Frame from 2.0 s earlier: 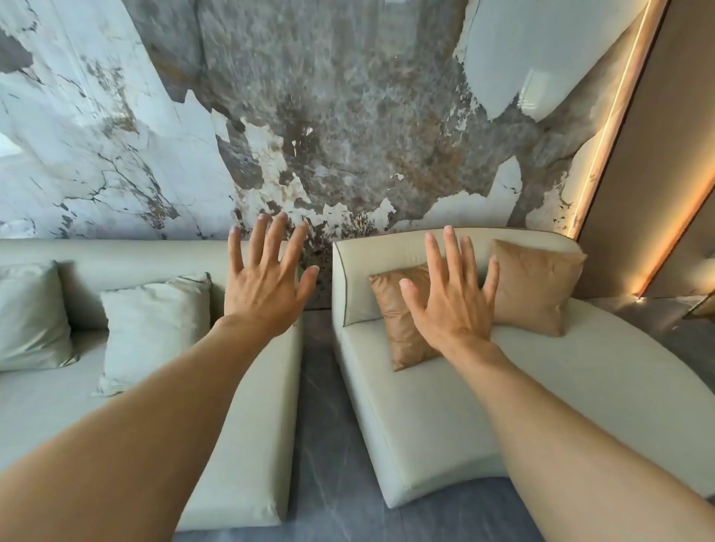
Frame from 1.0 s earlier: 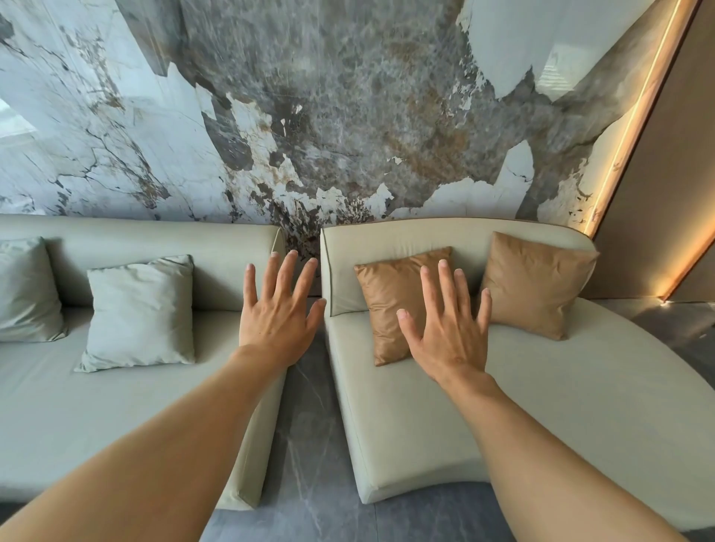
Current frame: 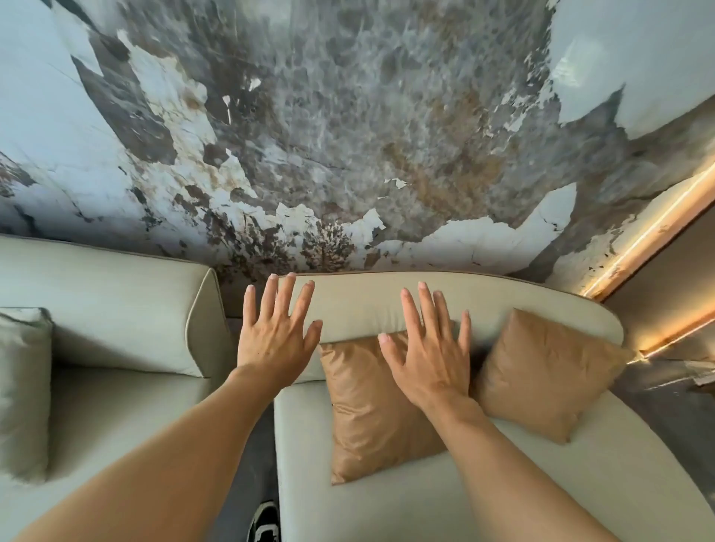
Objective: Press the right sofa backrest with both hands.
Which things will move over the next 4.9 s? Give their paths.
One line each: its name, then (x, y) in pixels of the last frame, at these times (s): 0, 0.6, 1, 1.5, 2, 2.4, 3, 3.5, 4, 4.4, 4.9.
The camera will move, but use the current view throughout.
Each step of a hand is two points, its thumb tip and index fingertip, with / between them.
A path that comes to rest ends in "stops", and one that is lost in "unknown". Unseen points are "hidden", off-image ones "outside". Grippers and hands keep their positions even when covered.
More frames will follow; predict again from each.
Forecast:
curved cream chaise sofa: (469, 413) (469, 413) (381, 311) (373, 295) (373, 282) (373, 274) (374, 263) (372, 257) (374, 264) (423, 382) (423, 382)
left hand: (315, 323)/(303, 283) (326, 301)/(315, 279) (332, 300)/(320, 285) (331, 287)/(322, 268) (333, 271)/(324, 254) (336, 258)/(329, 242) (339, 245)/(333, 230) (341, 242)/(335, 227) (342, 241)/(336, 227) (329, 247)/(312, 229) (297, 222)/(278, 183)
right hand: (386, 334)/(408, 292) (380, 297)/(389, 274) (384, 299)/(393, 282) (384, 286)/(395, 270) (385, 273)/(396, 258) (386, 262)/(398, 250) (388, 251)/(400, 239) (389, 248)/(401, 236) (388, 250)/(399, 238) (390, 245)/(400, 229) (405, 228)/(421, 196)

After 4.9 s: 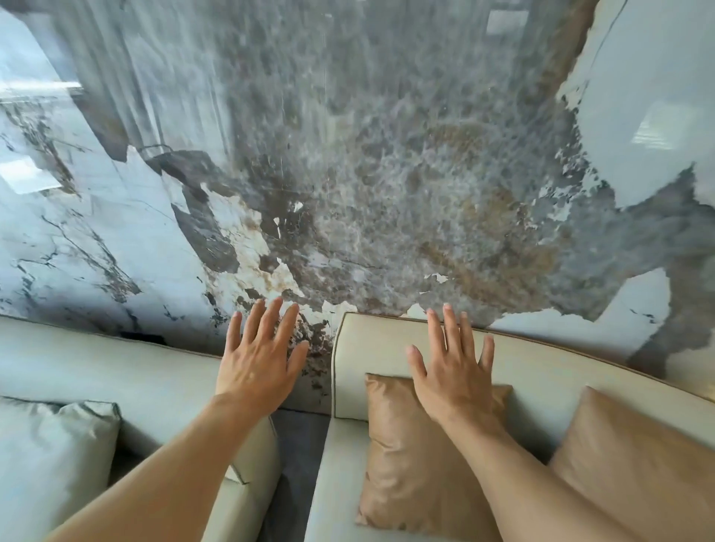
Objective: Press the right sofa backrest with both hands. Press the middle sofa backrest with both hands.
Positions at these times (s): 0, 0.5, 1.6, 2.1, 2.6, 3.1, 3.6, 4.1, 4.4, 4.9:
cream sofa with curved armrest: (134, 425) (134, 425) (134, 425) (134, 425) (134, 425) (134, 425) (170, 415) (187, 409) (191, 401) (204, 388)
left hand: (297, 342)/(287, 303) (154, 418)/(162, 358) outside outside outside (82, 381)/(97, 360) (129, 377)/(135, 355) (140, 366)/(142, 343) (151, 354)/(151, 332) (163, 338)/(161, 318)
right hand: (412, 344)/(433, 307) (270, 437)/(322, 380) outside outside outside/(45, 384) (132, 391)/(164, 365) (175, 392)/(199, 370) (186, 376)/(208, 356) (197, 362)/(217, 342) (209, 341)/(226, 324)

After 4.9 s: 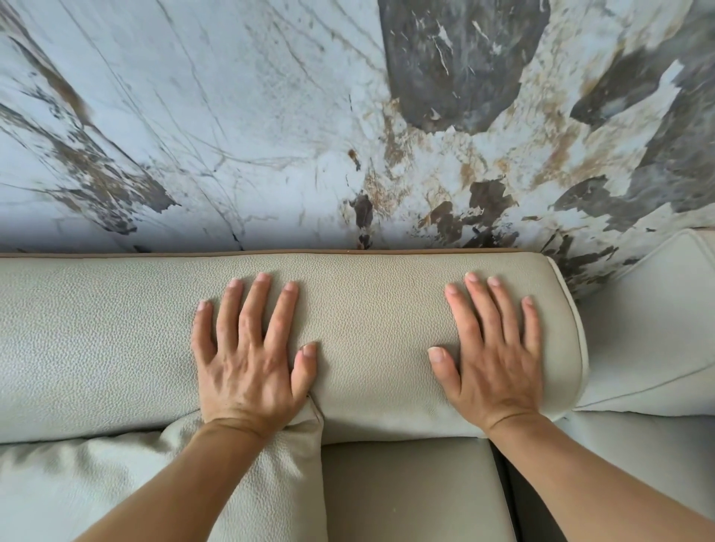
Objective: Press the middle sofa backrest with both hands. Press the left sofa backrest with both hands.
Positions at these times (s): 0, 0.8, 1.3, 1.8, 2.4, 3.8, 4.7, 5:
cream sofa with curved armrest: (313, 374) (304, 360) (303, 362) (200, 409) (200, 409) (200, 409) (200, 409) outside
left hand: (304, 335)/(281, 280) (310, 304)/(285, 256) (310, 305)/(287, 260) (174, 445)/(149, 341) unknown
right hand: (435, 333)/(456, 280) (427, 296)/(448, 246) (428, 299)/(446, 247) (425, 363)/(444, 281) unknown

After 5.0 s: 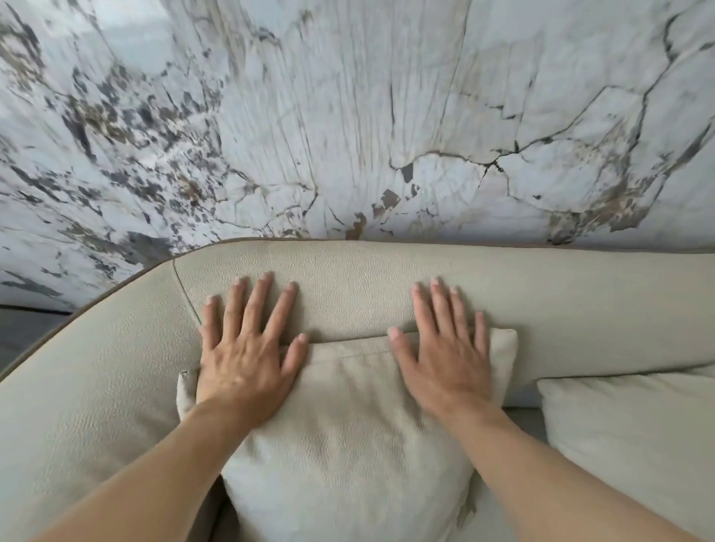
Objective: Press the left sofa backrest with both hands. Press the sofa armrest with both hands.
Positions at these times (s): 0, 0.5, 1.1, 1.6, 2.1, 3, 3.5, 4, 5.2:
cream sofa with curved armrest: (369, 358) (349, 336) (348, 313) (347, 303) (336, 294) (435, 494) stops
left hand: (305, 332)/(288, 283) (304, 319)/(286, 272) (304, 282)/(291, 237) (305, 260)/(294, 218) (307, 263)/(297, 222) outside/(8, 266) unknown
right hand: (398, 326)/(422, 278) (390, 318)/(420, 276) (387, 285)/(417, 250) (383, 268)/(414, 234) (381, 270)/(412, 235) (292, 281)/(393, 142) unknown

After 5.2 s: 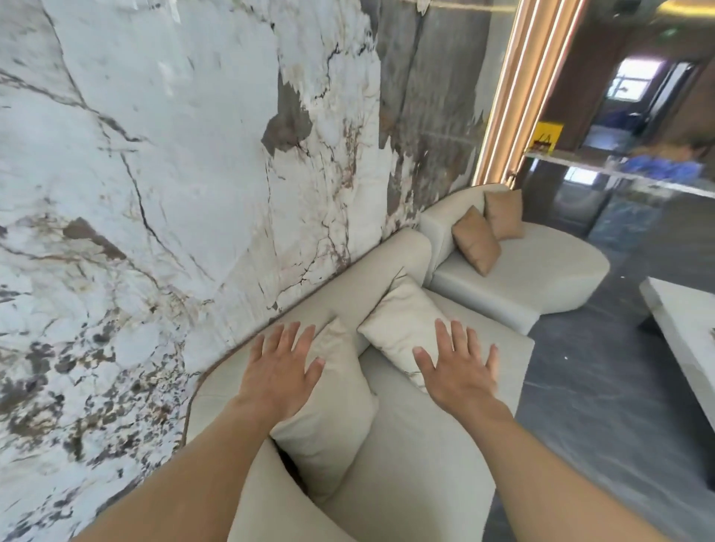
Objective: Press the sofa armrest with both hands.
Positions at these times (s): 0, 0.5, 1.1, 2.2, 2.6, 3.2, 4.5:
cream sofa with curved armrest: (385, 408) (385, 408) (385, 408) (367, 454) (359, 456) (380, 428) (391, 408)
left hand: (319, 354)/(309, 321) (252, 379)/(263, 341) (194, 521)/(221, 464) (259, 522)/(272, 488) (262, 518)/(277, 483) (303, 471)/(313, 444) (328, 436)/(335, 414)
right hand: (421, 345)/(443, 317) (349, 419)/(392, 385) outside outside outside (347, 518)/(377, 504) (368, 477)/(394, 464)

